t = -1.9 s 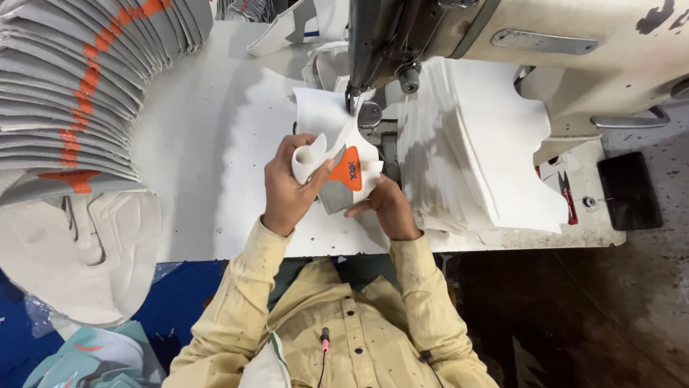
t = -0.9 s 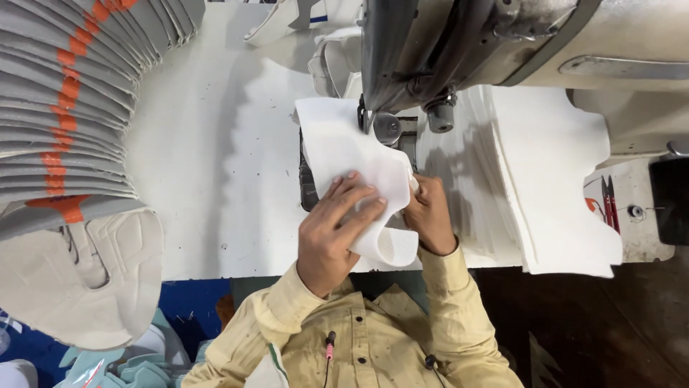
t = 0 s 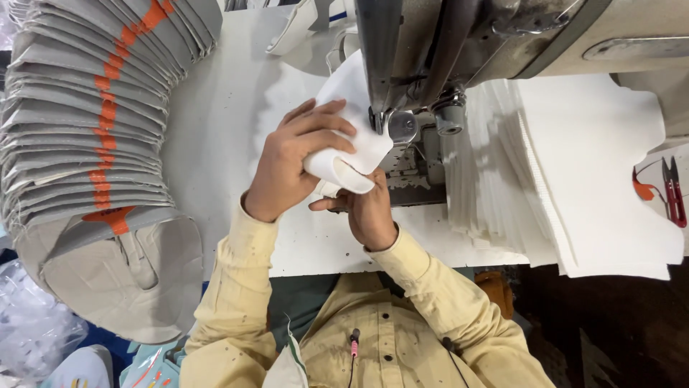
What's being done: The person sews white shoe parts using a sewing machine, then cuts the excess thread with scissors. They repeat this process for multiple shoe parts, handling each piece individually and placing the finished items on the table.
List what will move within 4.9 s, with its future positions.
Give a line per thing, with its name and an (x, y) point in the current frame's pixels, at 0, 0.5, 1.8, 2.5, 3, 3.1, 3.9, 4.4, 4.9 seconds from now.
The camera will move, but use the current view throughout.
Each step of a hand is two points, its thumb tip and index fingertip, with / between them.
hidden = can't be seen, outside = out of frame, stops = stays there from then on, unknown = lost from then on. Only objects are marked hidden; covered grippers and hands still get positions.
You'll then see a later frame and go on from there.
white and grey shoe upper with white lining: (347, 129) (340, 122) (336, 131) (341, 161) (349, 142) (350, 138) (353, 114) (345, 114) (332, 107)
left hand: (343, 164)/(348, 151) (336, 158)/(345, 144) (341, 180)/(352, 160) (372, 217)/(373, 200) (385, 194)/(387, 169) (388, 194)/(388, 167) (372, 164)/(367, 156) (359, 165)/(358, 157) (355, 149)/(351, 147)
right hand: (354, 162)/(330, 155) (366, 141)/(336, 156) (357, 185)/(351, 163) (401, 203)/(398, 185) (394, 177)/(400, 165) (395, 170)/(400, 159) (364, 186)/(363, 164) (358, 175)/(354, 162) (353, 157)/(346, 153)

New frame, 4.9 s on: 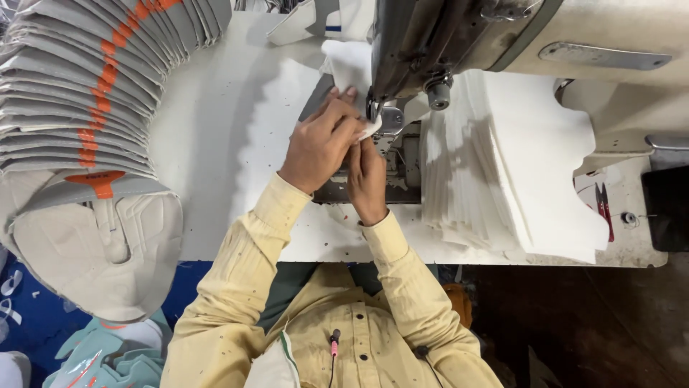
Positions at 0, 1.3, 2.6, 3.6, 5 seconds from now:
white and grey shoe upper with white lining: (339, 92) (342, 123) (342, 104) (334, 136) (334, 136)
white and grey shoe upper with orange heel tab: (99, 246) (99, 246) (99, 246) (99, 246) (301, 178)
metal sewing machine reverse lever: (668, 141) (673, 146) (686, 128) stops
left hand: (359, 126)/(357, 123) (369, 163)/(365, 146) (331, 143)/(316, 126) (104, 306)/(59, 323) (307, 259)/(306, 250)
right hand: (354, 140)/(347, 137) (596, 168)/(662, 159) unknown

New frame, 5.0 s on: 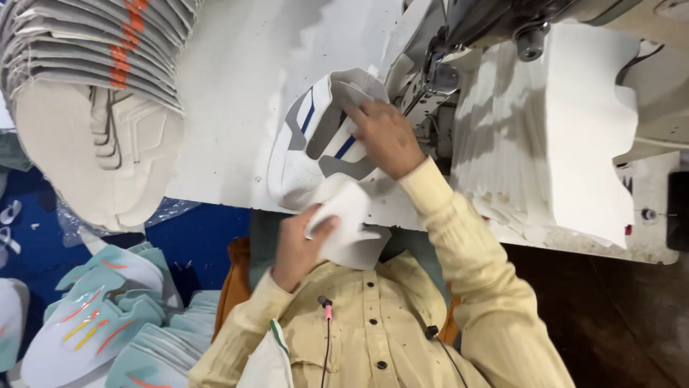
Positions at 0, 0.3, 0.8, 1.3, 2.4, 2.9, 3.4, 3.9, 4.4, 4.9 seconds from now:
white and grey shoe upper with orange heel tab: (323, 135) (334, 132) (339, 135) (344, 133) (375, 30) (376, 14) (386, 15) stops
white fabric collar lining piece: (344, 221) (334, 218) (341, 220) (342, 213) (379, 124) (378, 118) (370, 119) (362, 123) (367, 121) (373, 118)
left hand: (334, 218)/(330, 209) (320, 200)/(318, 193) (332, 200)/(326, 187) (337, 196)/(313, 169) (399, 89)/(400, 54) (394, 78)/(396, 59) (395, 73)/(399, 55) (389, 76)/(394, 53) (388, 64)/(392, 47) (395, 70)/(395, 38)
right hand: (353, 134)/(344, 110) (347, 195)/(348, 175) (367, 213)/(351, 176) (364, 185)/(354, 174) (478, 135)/(484, 99) unknown

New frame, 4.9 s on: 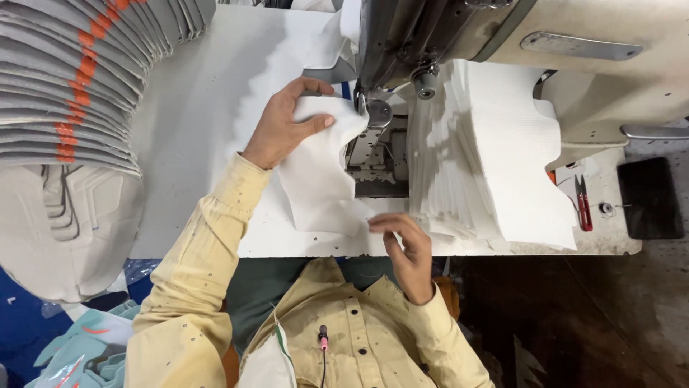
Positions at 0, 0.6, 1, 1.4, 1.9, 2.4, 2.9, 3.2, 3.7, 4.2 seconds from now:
white and grey shoe upper with orange heel tab: (332, 67) (316, 78) (307, 98) (316, 114) (327, 71) (350, 176) (351, 180) (354, 182) (360, 188) hidden
white fabric collar lining piece: (323, 164) (333, 160) (344, 169) (358, 167) (344, 138) (336, 133) (336, 132) (337, 135) (342, 135) (343, 135)
left hand: (334, 121)/(329, 94) (334, 123)/(324, 100) (342, 145)/(333, 118) (347, 130)/(337, 110) (361, 207)/(360, 158) (327, 164)/(322, 159) (336, 170)/(329, 162) (347, 174)/(339, 152) (352, 188)/(360, 169) (354, 181)/(368, 161)
right hand: (390, 239)/(376, 228) (363, 184)/(349, 172) (370, 180)/(363, 175) (396, 167)/(401, 164) (376, 195)/(392, 169) (382, 174)/(371, 192) (377, 175)/(359, 183) (388, 169)/(361, 180) (376, 164)/(362, 184) (373, 168)/(368, 178)

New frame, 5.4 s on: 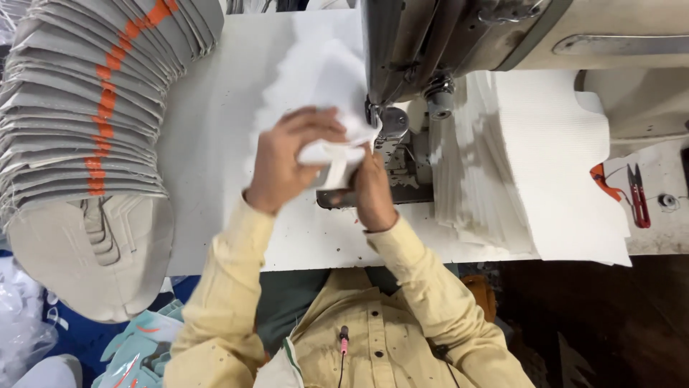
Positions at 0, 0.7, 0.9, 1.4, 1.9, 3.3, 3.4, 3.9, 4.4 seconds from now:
white fabric collar lining piece: (336, 108) (336, 123) (336, 122) (335, 114) (332, 128) (346, 155) (346, 149) (347, 126) (350, 127)
left hand: (335, 156)/(345, 142) (342, 179)/(351, 158) (342, 176)/(353, 157) (333, 155)/(336, 133) (344, 177)/(353, 153) (385, 206)/(386, 186) (386, 199)/(386, 180) (370, 180)/(366, 152) (359, 169)/(357, 146)
right hand: (364, 140)/(336, 147) (372, 150)/(348, 161) (345, 183)/(347, 172) (342, 182)/(348, 178) (350, 191)/(351, 181) (407, 173)/(408, 165) (404, 172)/(407, 164) (372, 169)/(386, 158) (362, 183)/(362, 165)

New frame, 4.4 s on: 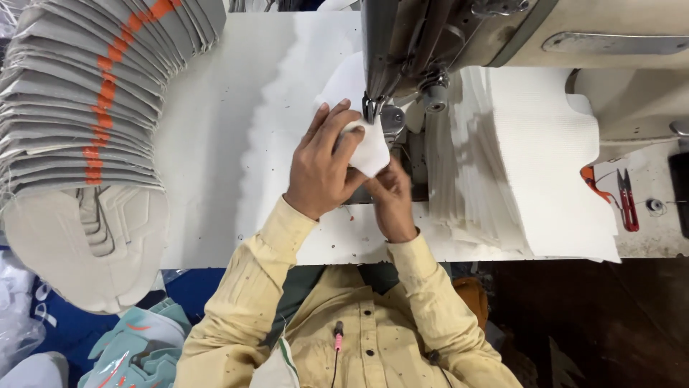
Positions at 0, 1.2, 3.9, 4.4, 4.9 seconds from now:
white and grey shoe upper with orange heel tab: hidden (313, 126) (320, 25) (372, 80) (372, 80)
white fabric collar lining piece: (353, 116) (341, 105) outside (364, 54) (364, 54)
white and grey shoe upper with orange heel tab: (91, 248) (91, 248) (91, 248) (91, 248) (145, 228)
left hand: (362, 158)/(360, 134) (363, 142)/(359, 140) (317, 82)/(295, 65) (238, 155)/(219, 135) (209, 293)/(210, 300)
right hand: (363, 174)/(363, 157) (342, 163)/(346, 154) unknown

